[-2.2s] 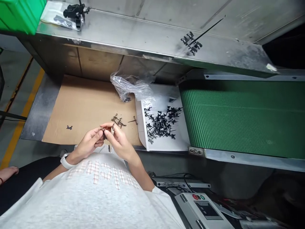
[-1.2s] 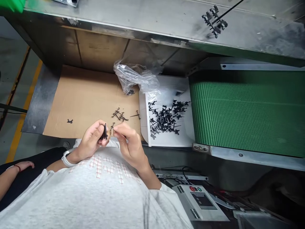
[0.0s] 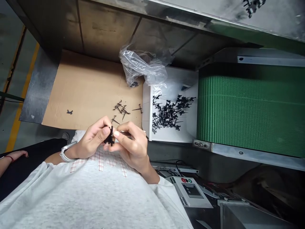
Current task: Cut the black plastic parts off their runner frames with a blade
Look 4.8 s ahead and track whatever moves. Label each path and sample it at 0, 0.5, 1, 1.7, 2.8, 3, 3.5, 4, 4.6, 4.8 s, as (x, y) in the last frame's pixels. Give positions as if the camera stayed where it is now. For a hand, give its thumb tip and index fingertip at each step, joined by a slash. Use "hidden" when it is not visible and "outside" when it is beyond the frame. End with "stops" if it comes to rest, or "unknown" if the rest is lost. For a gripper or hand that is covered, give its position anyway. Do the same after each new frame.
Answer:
small blade with tape-wrapped handle: (125, 134) (127, 134) (126, 134) (126, 134) (123, 129) (119, 125) (78, 111) (84, 115) (106, 123) (111, 117)
bunch of small black plastic parts: (110, 137) (110, 137) (110, 136) (110, 136) (106, 133) (103, 129) (64, 132) (62, 132) (83, 120) (86, 122)
single small black plastic part: (70, 112) (70, 112) (70, 112) (70, 112) (70, 112) (70, 112) (70, 112) (74, 113) (90, 111) (93, 118)
left hand: (108, 128)/(108, 138) (109, 127)/(108, 138) (109, 127)/(108, 136) (109, 127)/(109, 137) (110, 122)/(108, 133) (109, 116)/(107, 125) (63, 124)/(62, 127) (62, 119)/(62, 122) (90, 104)/(90, 115) (92, 108)/(92, 120)
right hand: (111, 136)/(110, 135) (108, 142)/(114, 135) (108, 147)/(110, 138) (109, 138)/(113, 135) (107, 142)/(116, 128) (103, 138)/(112, 129) (74, 114)/(75, 110) (71, 115)/(74, 115) (105, 114)/(96, 112) (110, 123)/(108, 106)

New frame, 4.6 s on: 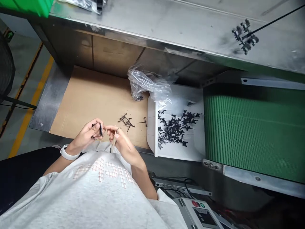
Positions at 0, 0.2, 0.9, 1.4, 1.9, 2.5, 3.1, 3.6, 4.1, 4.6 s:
small blade with tape-wrapped handle: (114, 140) (120, 136) (127, 149) (130, 152) (132, 152) (131, 153) (132, 152) (132, 151) (132, 152) (134, 151)
bunch of small black plastic parts: (93, 137) (96, 139) (110, 151) (114, 154) (114, 153) stops
single small black plastic part: (101, 129) (104, 137) (115, 151) (119, 155) (120, 154) stops
left hand: (101, 123)/(100, 131) (103, 128)/(102, 137) (113, 140)/(110, 150) (115, 144)/(114, 153) (113, 141)/(113, 152) (113, 142)/(111, 151) (114, 142)/(112, 152) (116, 141)/(111, 151) stops
right hand: (114, 133)/(104, 128) (118, 142)/(117, 125) (112, 162)/(115, 152) (114, 162)/(119, 156) (117, 152)/(121, 156) (120, 149)/(120, 157) (116, 153)/(122, 155) (116, 155)/(120, 154) (120, 149)/(120, 155) (117, 163)/(124, 154)

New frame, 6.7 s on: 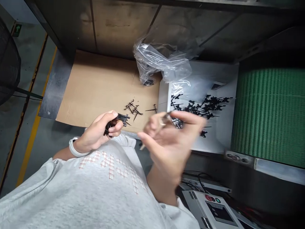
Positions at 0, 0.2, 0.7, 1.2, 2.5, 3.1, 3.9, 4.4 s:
small blade with tape-wrapped handle: (158, 127) (140, 124) (139, 126) (133, 133) (164, 134) (149, 129) (154, 132) (148, 130)
bunch of small black plastic parts: (113, 123) (114, 126) (118, 131) (108, 126) (132, 129) (121, 122) (122, 124) (119, 123)
left hand: (120, 111)/(112, 122) (123, 114)/(115, 123) (129, 125)/(118, 134) (118, 117)/(112, 127) (144, 121)/(128, 131) (132, 117)/(120, 123) (131, 113)/(133, 116) (123, 110)/(129, 110)
right hand: (138, 136)/(180, 118) (120, 129)/(145, 116) (135, 130)/(141, 115) (131, 128)/(128, 117) (158, 125)/(153, 127) (131, 124)/(134, 122) (152, 122)/(144, 119) (136, 123)/(136, 119)

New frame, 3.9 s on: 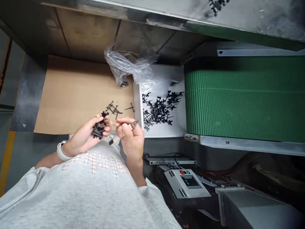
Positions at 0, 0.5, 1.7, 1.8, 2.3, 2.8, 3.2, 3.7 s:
small blade with tape-wrapped handle: (125, 130) (121, 130) (114, 138) (114, 137) (117, 137) (116, 142) stops
left hand: (106, 117)/(107, 120) (100, 115)/(103, 115) (100, 111)/(95, 121) (100, 111)/(97, 121) (96, 111)/(93, 123) (97, 113)/(90, 127) (102, 117)/(97, 131) (103, 114)/(99, 128)
right hand: (122, 123)/(117, 121) (111, 125)/(110, 122) (99, 133)/(98, 129) (99, 133)/(98, 131) (105, 132)/(105, 137) (106, 132)/(101, 125) (106, 132)/(102, 128) (102, 135)/(102, 125)

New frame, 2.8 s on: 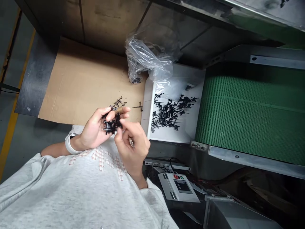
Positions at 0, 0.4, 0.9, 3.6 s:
small blade with tape-wrapped handle: (131, 142) (135, 145) (133, 143) (120, 132)
left hand: (111, 107)/(104, 121) (118, 112)/(111, 127) (119, 109)/(114, 123) unknown

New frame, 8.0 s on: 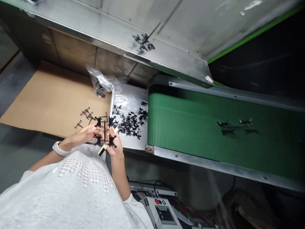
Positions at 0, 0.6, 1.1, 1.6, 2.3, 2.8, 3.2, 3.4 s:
small blade with tape-wrapped handle: (108, 141) (83, 128) hidden hidden (78, 108) (74, 104) (71, 101) (66, 100)
black runner frame with four parts: (105, 132) (75, 117) (61, 100) (59, 103) (55, 109) (48, 108) stops
left hand: (95, 126)/(104, 130) (64, 115)/(81, 111) (57, 99)/(72, 90) (55, 95)/(74, 102) (50, 96)/(57, 112) (48, 98)/(56, 116) (47, 100)/(54, 115) (47, 100)/(53, 116)
right hand: (106, 125)/(105, 129) (79, 118)/(83, 121) unknown

